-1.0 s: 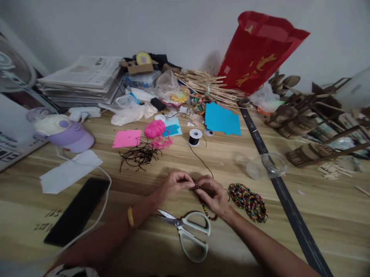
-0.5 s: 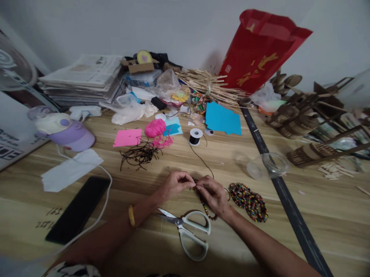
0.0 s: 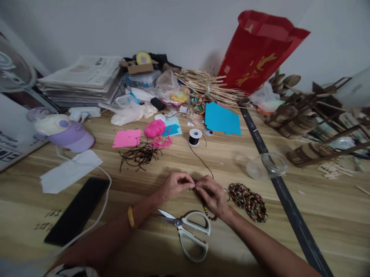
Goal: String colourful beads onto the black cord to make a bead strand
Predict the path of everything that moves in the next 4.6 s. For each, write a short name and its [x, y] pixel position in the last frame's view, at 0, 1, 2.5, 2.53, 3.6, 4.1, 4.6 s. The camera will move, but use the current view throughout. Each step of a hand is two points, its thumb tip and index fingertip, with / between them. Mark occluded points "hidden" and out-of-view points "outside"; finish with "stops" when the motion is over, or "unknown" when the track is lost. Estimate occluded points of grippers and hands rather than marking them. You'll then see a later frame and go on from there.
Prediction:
right hand: [198, 188]/[195, 189] [203, 182]/[201, 185] [199, 185]/[197, 189] [199, 185]/[198, 189] [198, 187]/[197, 190] stops

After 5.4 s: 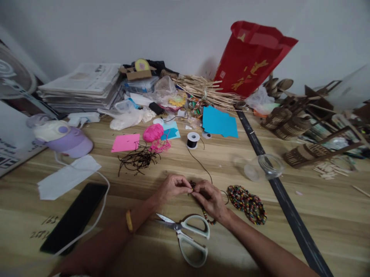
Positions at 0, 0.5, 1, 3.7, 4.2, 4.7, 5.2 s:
left hand: [193, 192]/[191, 190] [193, 192]/[191, 192] [190, 188]/[189, 189] [185, 218]/[191, 208] [187, 195]/[188, 198] [193, 192]/[194, 195] [197, 196]/[196, 198]
right hand: [193, 193]/[195, 193] [193, 195]/[193, 195] [205, 202]/[204, 204] [204, 189]/[201, 190] [204, 189]/[202, 191] [207, 186]/[206, 190] [207, 186]/[206, 190]

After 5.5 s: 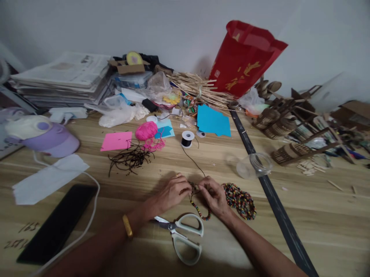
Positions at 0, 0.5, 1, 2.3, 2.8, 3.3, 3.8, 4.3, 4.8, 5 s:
right hand: [200, 188]/[199, 191] [195, 192]/[192, 194] [192, 195]/[190, 196] stops

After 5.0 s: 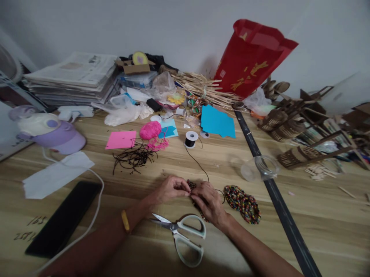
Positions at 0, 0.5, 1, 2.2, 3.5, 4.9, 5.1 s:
left hand: [191, 197]/[189, 193] [191, 197]/[189, 194] [193, 197]/[191, 197] [195, 193]/[193, 194] [184, 183]/[185, 184] [190, 195]/[188, 191] [191, 196]/[189, 192]
right hand: [193, 197]/[192, 197] [192, 198]/[193, 200] [192, 199]/[192, 198] [196, 196]/[197, 192] [202, 188]/[202, 188] [195, 194]/[195, 197] [195, 193]/[194, 197]

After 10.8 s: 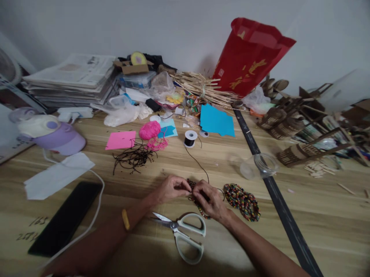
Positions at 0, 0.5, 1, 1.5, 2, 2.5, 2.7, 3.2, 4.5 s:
right hand: [195, 194]/[194, 197] [196, 193]/[194, 196] [196, 193]/[194, 196] [196, 194]/[195, 197] [195, 194]/[194, 197] [196, 193]/[194, 197] [195, 193]/[194, 197] [194, 194]/[193, 196] [196, 193]/[193, 188]

